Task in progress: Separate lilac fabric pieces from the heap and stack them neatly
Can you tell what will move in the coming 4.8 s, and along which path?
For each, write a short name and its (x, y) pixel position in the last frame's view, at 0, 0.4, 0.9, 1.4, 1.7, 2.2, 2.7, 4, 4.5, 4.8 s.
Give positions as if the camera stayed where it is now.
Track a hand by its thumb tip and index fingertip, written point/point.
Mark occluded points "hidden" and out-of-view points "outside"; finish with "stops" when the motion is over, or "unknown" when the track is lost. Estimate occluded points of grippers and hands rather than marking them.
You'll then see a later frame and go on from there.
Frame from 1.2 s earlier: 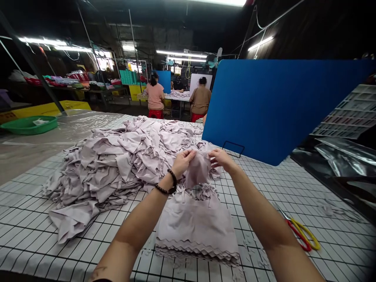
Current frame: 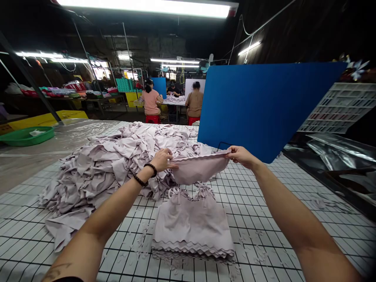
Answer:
lilac scalloped fabric top: (198, 169) (209, 180) (203, 181) (201, 179) (199, 176) (189, 185) (189, 189) (200, 199) (197, 188) (197, 187)
left hand: (179, 168)/(172, 164) (178, 175)/(177, 175) (191, 191)/(186, 189) (186, 181)/(184, 178) (178, 167)/(177, 166) (188, 167)/(186, 167) (187, 175)/(186, 168) (181, 210)/(183, 205) (175, 173)/(170, 173) (177, 179)/(178, 173)
right hand: (225, 156)/(227, 154) (225, 158)/(225, 158) (219, 154)/(219, 154) (223, 152)/(225, 155) (224, 160)/(226, 160) (196, 170)/(192, 169) (193, 176)/(195, 176) (226, 196)/(221, 191) (225, 191)/(223, 190) (227, 186)/(224, 184)

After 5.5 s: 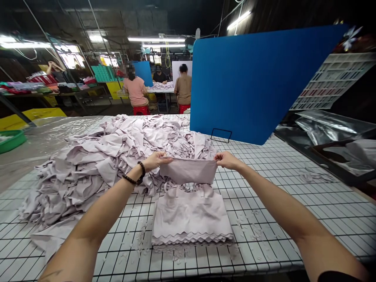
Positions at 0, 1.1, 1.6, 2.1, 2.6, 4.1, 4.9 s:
lilac scalloped fabric top: (189, 171) (188, 188) (189, 209) (192, 213) (190, 215) (193, 211) (193, 213)
left hand: (172, 160)/(167, 162) (158, 189)/(159, 188) (152, 229)/(156, 229) (151, 233)/(159, 234) (175, 224)/(173, 219) (206, 206)/(206, 197) (206, 207)/(206, 197)
right hand: (219, 165)/(215, 164) (224, 189)/(222, 192) (230, 222)/(224, 220) (233, 231)/(225, 229) (212, 213)/(210, 200) (207, 164)/(208, 162) (210, 153)/(210, 155)

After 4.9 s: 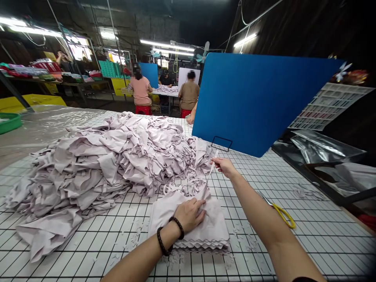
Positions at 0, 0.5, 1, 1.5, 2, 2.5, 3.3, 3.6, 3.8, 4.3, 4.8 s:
left hand: (205, 212)/(205, 202) (205, 212)/(205, 202) (206, 211)/(206, 201) (199, 197)/(202, 202) (197, 194)/(200, 208) (204, 207)/(202, 203) (203, 206)/(201, 206) stops
right hand: (212, 159)/(212, 161) (213, 156)/(213, 158) (217, 157)/(205, 159) (204, 192)/(198, 180) (199, 195)/(200, 188) (206, 200)/(206, 200) (206, 201)/(206, 202) (206, 201)/(206, 202) (205, 202)/(206, 202) (201, 201)/(202, 202) (207, 206)/(208, 203)

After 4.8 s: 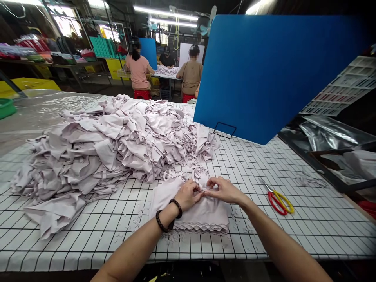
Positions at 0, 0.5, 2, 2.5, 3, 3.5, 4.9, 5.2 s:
lilac scalloped fabric top: (192, 205) (190, 205) (189, 205) (187, 207) (187, 207) (186, 206) (184, 206) (189, 202)
left hand: (203, 194)/(199, 193) (199, 189)/(200, 186) (181, 170)/(188, 178) (184, 172)/(189, 173) (178, 171)/(185, 171) (179, 193)/(176, 191) (179, 193)/(175, 193) (172, 190)/(171, 180)
right hand: (207, 193)/(208, 190) (195, 174)/(189, 172) (193, 173)/(193, 175) (187, 186)/(184, 185) (183, 181)/(185, 184) (184, 190)/(184, 191) (178, 188)/(179, 191) (210, 182)/(213, 182)

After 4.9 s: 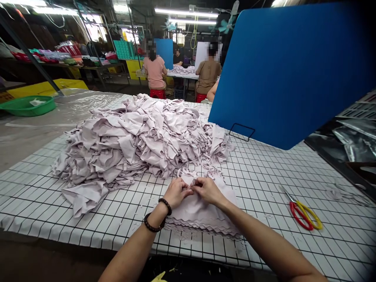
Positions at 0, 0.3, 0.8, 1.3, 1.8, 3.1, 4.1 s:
lilac scalloped fabric top: (200, 204) (205, 201) (212, 204) (211, 204) (207, 206) stops
lilac scalloped fabric top: hidden hidden hidden hidden hidden (224, 151) (237, 150)
left hand: (193, 191)/(189, 191) (187, 187)/(186, 177) (194, 205)/(186, 181) (190, 209)/(184, 182) (185, 194)/(177, 174) (203, 133)/(199, 141) (223, 163)/(220, 162)
right hand: (193, 186)/(193, 189) (225, 183)/(228, 184) (237, 205)/(241, 204) (236, 210)/(235, 195) (189, 147)/(188, 137) (243, 129)/(241, 125) (261, 119)/(252, 124)

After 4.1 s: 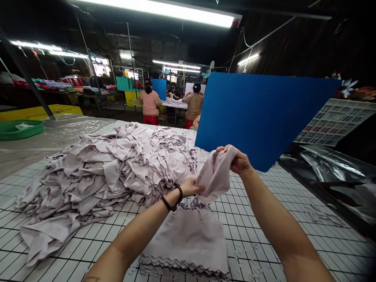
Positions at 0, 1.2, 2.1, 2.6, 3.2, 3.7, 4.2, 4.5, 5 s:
lilac scalloped fabric top: (216, 175) (193, 183) (210, 175) (208, 167) (201, 170) (194, 182) (196, 176) (193, 188) (187, 223)
left hand: (205, 187)/(203, 186) (193, 166)/(192, 167) (204, 182)/(203, 181) (189, 154)/(190, 155) (179, 155)/(179, 153) (168, 174)/(170, 171) (170, 162)/(173, 163) (162, 181)/(167, 178) (146, 235)/(155, 227)
right hand: (229, 148)/(224, 152) (195, 192)/(197, 186) (218, 152)/(214, 145) (233, 156)/(231, 156) (230, 166)/(228, 165) (222, 179)/(220, 175) (224, 169)/(223, 171) (227, 194)/(225, 193) (232, 255)/(224, 248)

